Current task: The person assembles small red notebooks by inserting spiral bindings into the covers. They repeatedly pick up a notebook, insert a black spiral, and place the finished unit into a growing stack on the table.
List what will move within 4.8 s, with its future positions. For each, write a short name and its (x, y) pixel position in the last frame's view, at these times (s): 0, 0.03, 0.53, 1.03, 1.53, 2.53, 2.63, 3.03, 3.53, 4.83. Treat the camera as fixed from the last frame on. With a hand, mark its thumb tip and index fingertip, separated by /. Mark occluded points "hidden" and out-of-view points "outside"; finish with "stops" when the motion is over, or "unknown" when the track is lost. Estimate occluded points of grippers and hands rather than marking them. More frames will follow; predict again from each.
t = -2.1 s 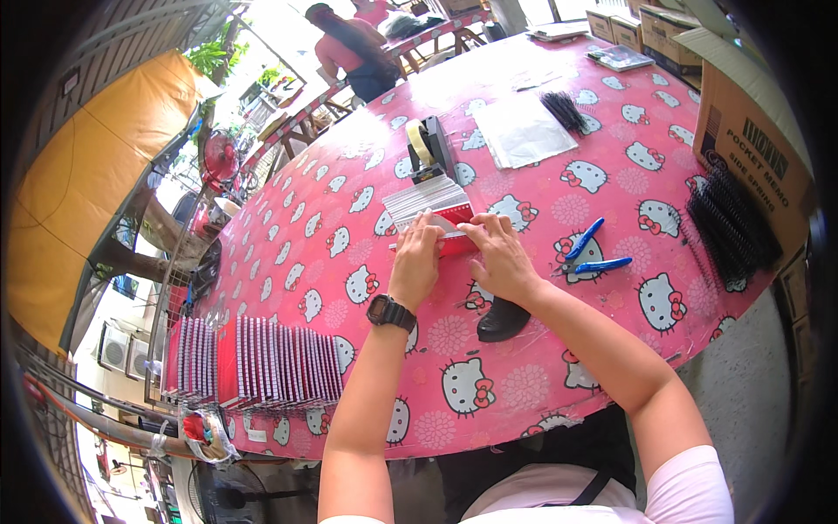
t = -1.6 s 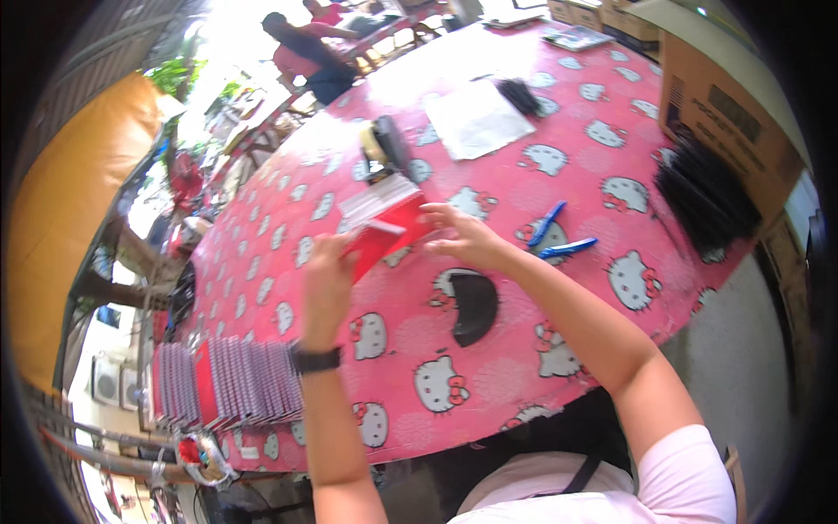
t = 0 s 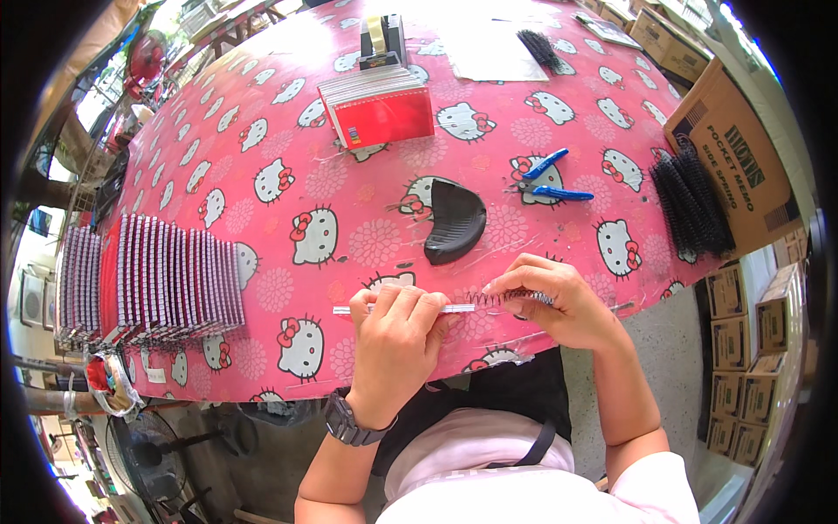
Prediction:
red pocket notebook: (403, 310) (403, 310) (405, 309) (403, 315) (398, 326) (398, 320) (409, 318) (417, 316) (430, 304) (417, 358)
black spiral coil: (511, 299) (513, 298) (513, 303) (525, 328) (512, 329) (456, 329) (430, 315) (433, 312) (430, 283) (404, 326)
black curved rubber pad: (454, 220) (454, 220) (454, 220) (455, 221) (484, 263) (455, 308) (449, 266) (420, 268) (441, 200) (448, 204)
left hand: (450, 316)/(442, 304) (450, 316)/(442, 304) (471, 326)/(465, 297) (474, 331)/(462, 311) (434, 338)/(422, 323) (420, 323)/(348, 264) (414, 328)/(362, 286) (416, 318)/(361, 279) (382, 297)/(374, 283) (391, 325)/(381, 324)
right hand: (510, 307)/(492, 289) (510, 307)/(492, 290) (498, 305)/(475, 262) (471, 261)/(450, 196) (502, 287)/(470, 259) (478, 319)/(445, 300) (449, 288)/(451, 254) (417, 286)/(422, 261) (431, 260)/(427, 203) (387, 344)/(398, 312)

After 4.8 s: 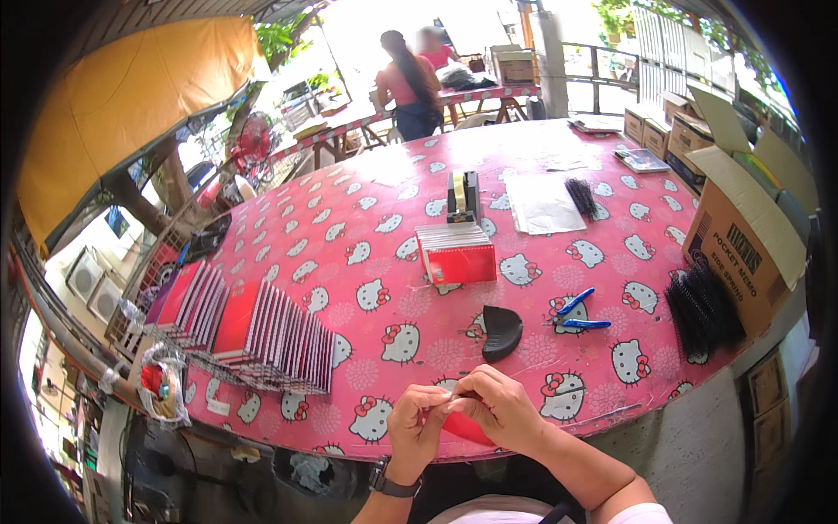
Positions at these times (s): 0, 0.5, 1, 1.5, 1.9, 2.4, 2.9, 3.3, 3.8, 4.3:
red pocket notebook: (465, 419) (452, 413) (236, 312) (244, 303) (238, 312) stops
red pocket notebook: (462, 265) (462, 265) (462, 265) (462, 265) (462, 265) (461, 259) (468, 351) (465, 350) (453, 354) (446, 358)
black spiral coil: (461, 397) (450, 394) (256, 310) (262, 304) (255, 313) stops
loose red notebook cover: hidden hidden hidden hidden hidden hidden (463, 341) (486, 334) (476, 251) (467, 260)
left hand: (450, 402)/(444, 399) (440, 391)/(434, 384) (213, 341)/(202, 334) (263, 328)/(248, 308) (470, 258)/(470, 242) (454, 260)/(452, 250) (449, 327)/(461, 316) (442, 330)/(450, 322) (433, 335)/(435, 324) (432, 347)/(430, 329)
right hand: (447, 408)/(458, 390) (454, 405)/(449, 380) (529, 373)/(528, 355) (553, 364)/(552, 352) (544, 372)/(542, 359) (544, 369)/(543, 360) (481, 346)/(474, 332) (495, 318)/(494, 312) (476, 259)/(471, 271) (481, 277)/(464, 286)

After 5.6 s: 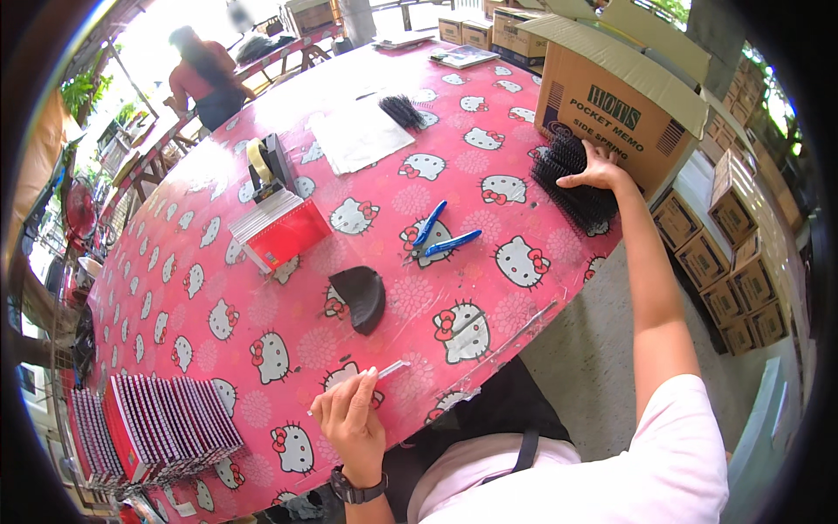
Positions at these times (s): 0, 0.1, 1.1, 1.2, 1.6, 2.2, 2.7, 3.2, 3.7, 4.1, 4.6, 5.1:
red pocket notebook: (360, 386) (360, 387) (364, 394) (361, 391) (360, 387) (353, 373) (354, 378) (354, 378) (357, 386) (358, 403) (360, 405) (354, 398)
black spiral coil: hidden hidden hidden hidden (500, 179) (431, 300) (436, 328) (433, 332) (447, 346) (460, 367) (445, 374) (440, 366)
black curved rubber pad: (360, 297) (360, 297) (360, 297) (360, 297) (360, 297) (360, 297) (360, 297) (360, 297) (359, 301) (398, 333) (416, 353) (402, 356)
bunch of black spiral coils: (572, 183) (563, 185) (501, 189) (495, 188) (492, 207) stops
left hand: (364, 395)/(373, 370) (364, 396)/(373, 372) (371, 400)/(378, 377) (372, 393)/(377, 373) (372, 385)/(375, 366) (365, 380)/(370, 347) (374, 371)/(372, 358) (395, 371)/(377, 351) (404, 373)/(392, 366) (394, 396)/(376, 391) (392, 398)/(376, 392) (392, 394)/(345, 372)
right hand: (559, 186)/(588, 134) (550, 200)/(572, 141) (505, 203)/(507, 175) (502, 201)/(504, 175) (504, 179)/(503, 172) (432, 302)/(414, 294) (424, 338)/(410, 327) (418, 344)/(387, 322) (388, 315)/(340, 293) (414, 334)/(389, 335) (435, 343)/(409, 346) (411, 350)/(393, 356)

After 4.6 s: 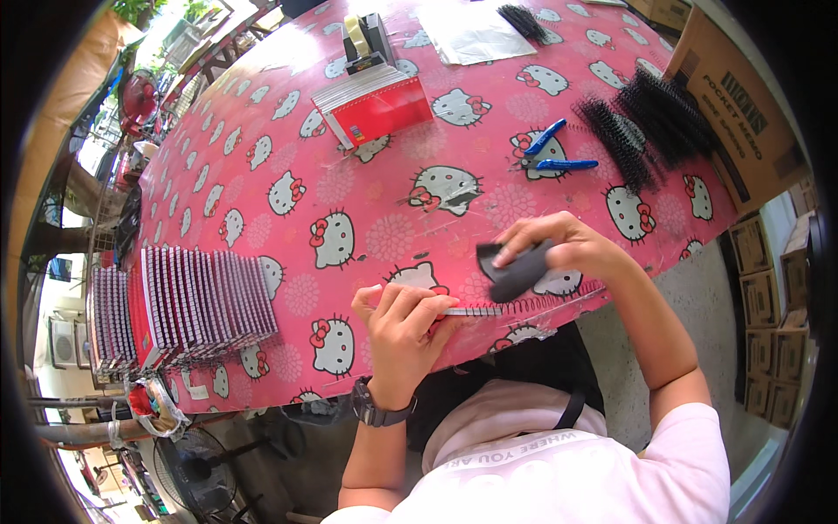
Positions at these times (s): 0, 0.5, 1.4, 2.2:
black spiral coil: (534, 304) (531, 294) (527, 286) (546, 280)
black curved rubber pad: (516, 270) (496, 269) (494, 220) (489, 220)
left hand: (464, 313)/(450, 302) (465, 309)/(424, 271) (459, 302)/(450, 282) (451, 302)/(444, 292)
right hand: (543, 266)/(505, 260) (510, 265)/(481, 267) (505, 251)/(497, 203) (478, 299)/(466, 283)

